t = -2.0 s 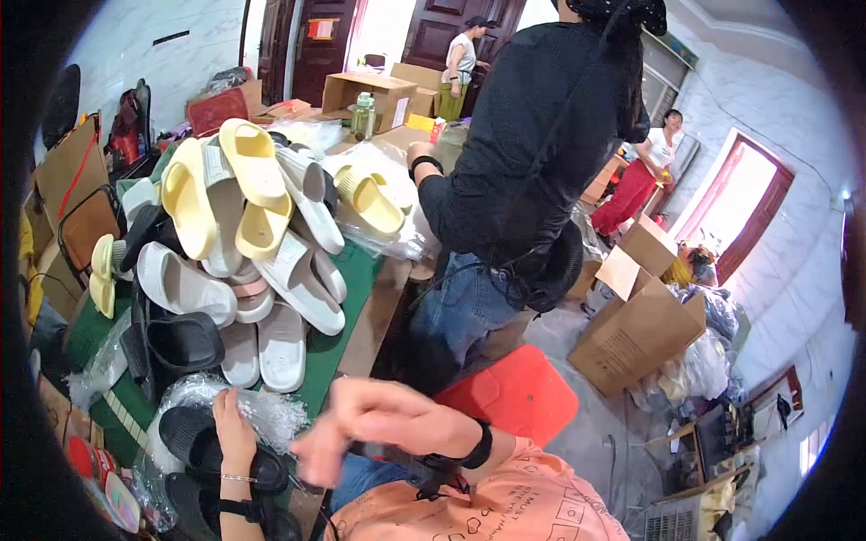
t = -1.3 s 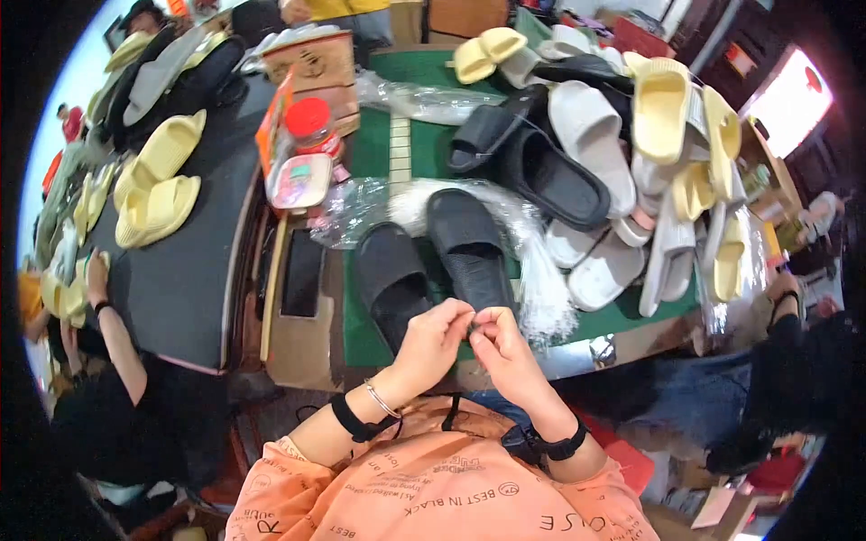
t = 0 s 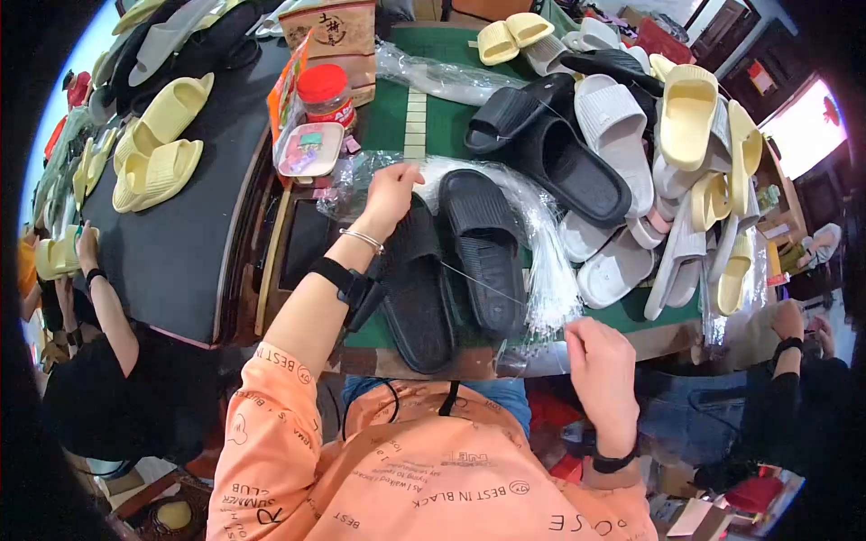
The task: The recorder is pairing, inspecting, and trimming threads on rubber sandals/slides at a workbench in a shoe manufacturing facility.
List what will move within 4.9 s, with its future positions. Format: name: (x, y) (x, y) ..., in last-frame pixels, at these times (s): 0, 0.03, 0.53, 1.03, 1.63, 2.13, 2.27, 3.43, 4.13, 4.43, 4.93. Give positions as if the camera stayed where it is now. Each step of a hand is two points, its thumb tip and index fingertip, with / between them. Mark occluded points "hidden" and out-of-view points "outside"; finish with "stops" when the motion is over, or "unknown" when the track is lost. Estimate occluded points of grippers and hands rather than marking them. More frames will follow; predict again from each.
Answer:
black slide sandal: (482, 250) (482, 250) (482, 233) (470, 232) (486, 257) (480, 298) stops
thin clear plastic tie: (487, 287) (488, 286) (451, 276) (459, 236) (470, 181) (427, 183) (429, 185) (454, 191) (435, 191) (434, 192) (442, 194)
left hand: (417, 168)/(420, 184) (420, 169)/(422, 184) (452, 187)/(450, 189) (444, 173)/(438, 182) (457, 174)/(466, 175) (408, 178)/(416, 174) (411, 178)/(419, 178) (448, 187)/(452, 184) (431, 187)/(433, 186) (431, 191)/(433, 189) (436, 191)/(441, 193)
right hand: (565, 342)/(567, 338) (566, 335)/(569, 331) (478, 275)/(475, 271) (428, 255)/(444, 236) (487, 194)/(494, 174) (438, 185)/(440, 182) (438, 188)/(446, 184) (458, 196)/(456, 197) (441, 193)/(439, 196) (437, 194)/(434, 197) (446, 195)/(443, 200)

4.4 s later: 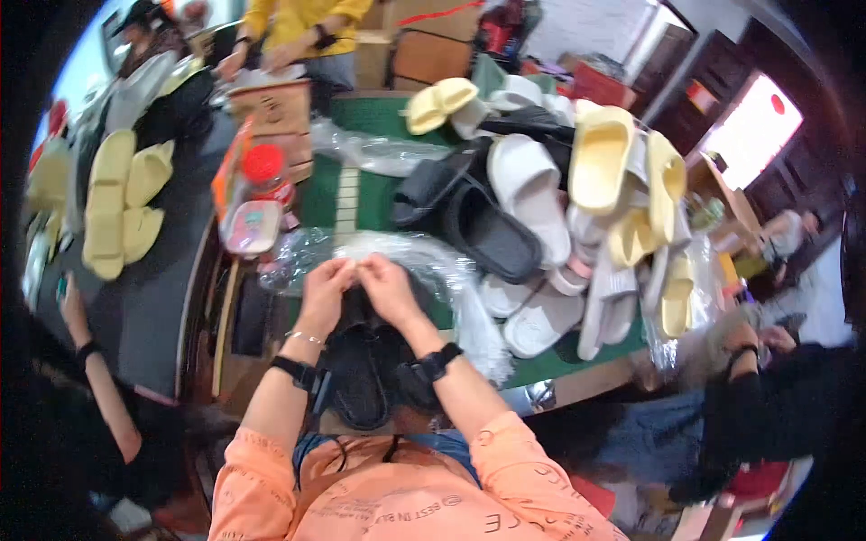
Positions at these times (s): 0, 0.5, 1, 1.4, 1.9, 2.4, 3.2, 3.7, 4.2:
thin clear plastic tie: (356, 265) (363, 266) (354, 264) (358, 267) (343, 266) (334, 250) (339, 254) (339, 254) (355, 270)
left hand: (353, 265)/(356, 262) (358, 264)/(363, 265) (346, 263)/(351, 259) (354, 265)/(356, 264) (341, 267)/(345, 260) (320, 257)/(325, 245) (325, 255)/(333, 253) (325, 258)/(332, 254) (349, 266)/(352, 263)

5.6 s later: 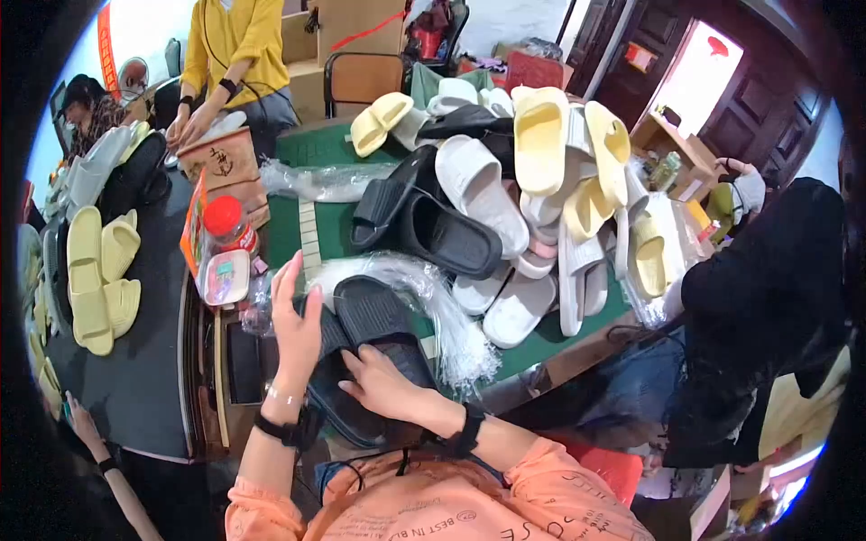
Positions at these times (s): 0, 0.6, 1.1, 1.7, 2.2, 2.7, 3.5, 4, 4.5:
black slide sandal: (338, 385) (410, 129) (404, 175) (351, 212) stops
black slide sandal: (382, 331) (470, 81) (462, 136) (415, 165) (424, 160) stops
yellow slide sandal: (91, 311) (91, 311) (91, 311) (96, 305) (76, 289) (213, 254) (424, 339) (358, 309) (333, 387)
yellow slide sandal: (84, 243) (84, 243) (84, 243) (91, 237) (67, 197) (276, 113) (537, 268) (519, 368) (388, 322)
right hand: (347, 386)/(347, 350) (421, 132)/(425, 101) (413, 178)/(411, 154) (378, 203)/(369, 172) (603, 335)/(605, 304) (579, 374)/(590, 341) (512, 311)/(515, 283) (531, 346)/(520, 317) (351, 380)/(349, 330)

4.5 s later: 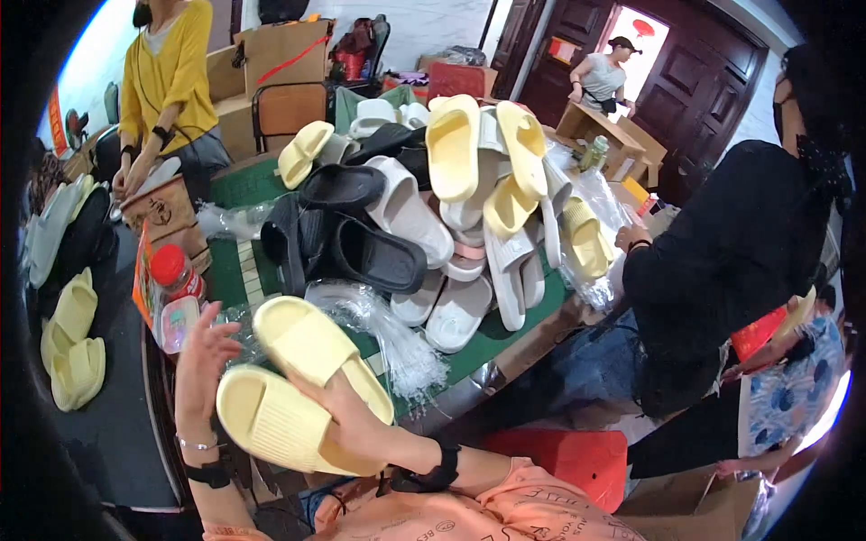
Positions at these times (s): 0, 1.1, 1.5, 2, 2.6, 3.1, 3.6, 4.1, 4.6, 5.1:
yellow slide sandal: (287, 425) (264, 401) (264, 397) (274, 406) stops
thin clear plastic tie: hidden (387, 386) (416, 385) (380, 378) (373, 373) (307, 410) (311, 419) (276, 401) (268, 377) (289, 368)
left hand: (197, 333)/(216, 314) (300, 414)/(277, 384) (303, 416)/(285, 392) (379, 391)/(384, 366) (382, 386)/(385, 381) (188, 497)/(201, 507) (303, 402)/(310, 394) (239, 344)/(241, 342) (256, 340)/(259, 348) (246, 311)/(257, 324)
right hand: (300, 415)/(286, 368) (393, 386)/(405, 388) (419, 380)/(429, 383) (382, 383)/(386, 379) (367, 364)/(362, 350) (384, 361)/(376, 346) (321, 430)/(315, 434) (299, 423)/(295, 438) (270, 393)/(269, 400) (342, 395)/(332, 377)

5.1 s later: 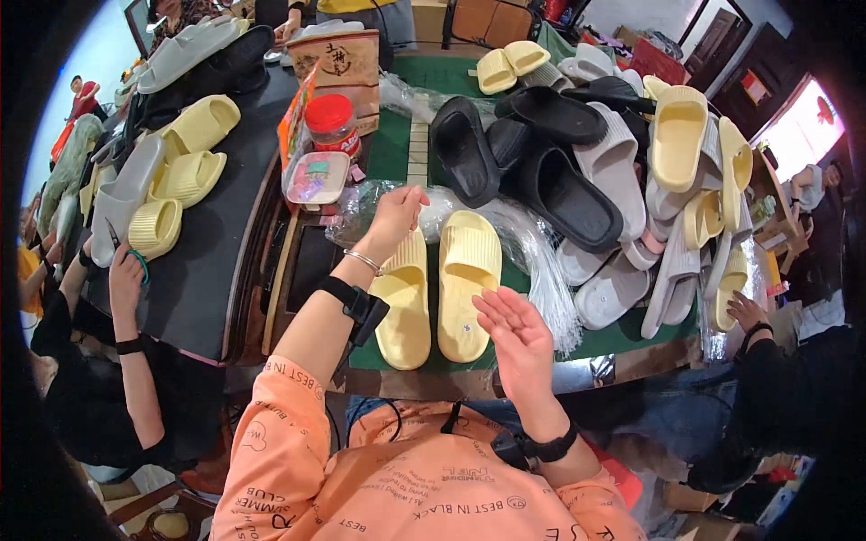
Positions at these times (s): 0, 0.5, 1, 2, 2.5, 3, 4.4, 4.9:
yellow slide sandal: (468, 281) (468, 281) (468, 281) (472, 278) (451, 264) (478, 271) (468, 295) (468, 295)
thin clear plastic tie: (436, 264) (450, 320) (488, 308) (454, 243) hidden hidden (430, 221) (431, 221)
left hand: (419, 188)/(425, 205) (425, 197)/(429, 214) (432, 199)/(433, 212) (451, 223)/(446, 224) (432, 213)/(423, 227) (429, 193)/(436, 195) unknown
right hand: (500, 322)/(501, 299) (482, 326)/(477, 329) (530, 297)/(514, 294) (457, 272)/(445, 263) (432, 251)/(425, 251) (438, 270)/(443, 261) (437, 227)/(439, 230) (436, 224)/(435, 228)

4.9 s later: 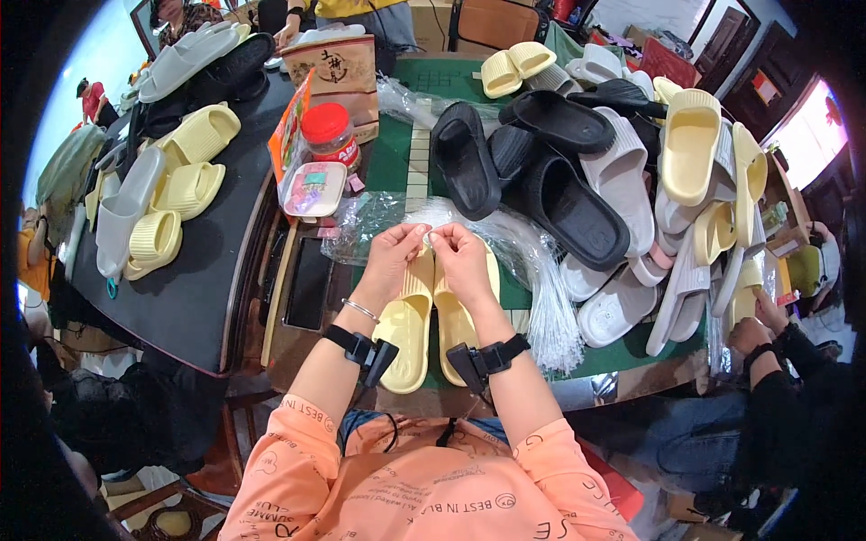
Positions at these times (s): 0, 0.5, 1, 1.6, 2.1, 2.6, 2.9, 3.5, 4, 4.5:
yellow slide sandal: (406, 325) (406, 325) (405, 319) (613, 69) (663, 121) (649, 127) (676, 138) (644, 103) stops
yellow slide sandal: (464, 311) (464, 311) (471, 299) (684, 82) (705, 108) (701, 109) (721, 118) (692, 152) (697, 165) (697, 165)
nested pair of yellow slides: (188, 189) (188, 189) (188, 189) (188, 189) (188, 189) (188, 189) (188, 189) (190, 184) (135, 230) (484, 263)
left hand: (420, 228)/(426, 228) (430, 235)/(436, 233) (417, 231)/(428, 225) (269, 236)/(272, 226) (124, 247)/(118, 247) (121, 249)/(106, 244) (178, 221)/(168, 212) (215, 193)/(214, 181) (185, 235)/(145, 235) (401, 322)/(331, 270)
right hand: (433, 236)/(432, 240) (433, 238)/(433, 244) (412, 334)/(420, 300) (630, 77)/(647, 63) (689, 110)/(691, 104) (689, 119)/(687, 115) (721, 120)/(720, 114) (721, 133)/(724, 116) (331, 293)/(355, 178) (486, 308)/(499, 257)

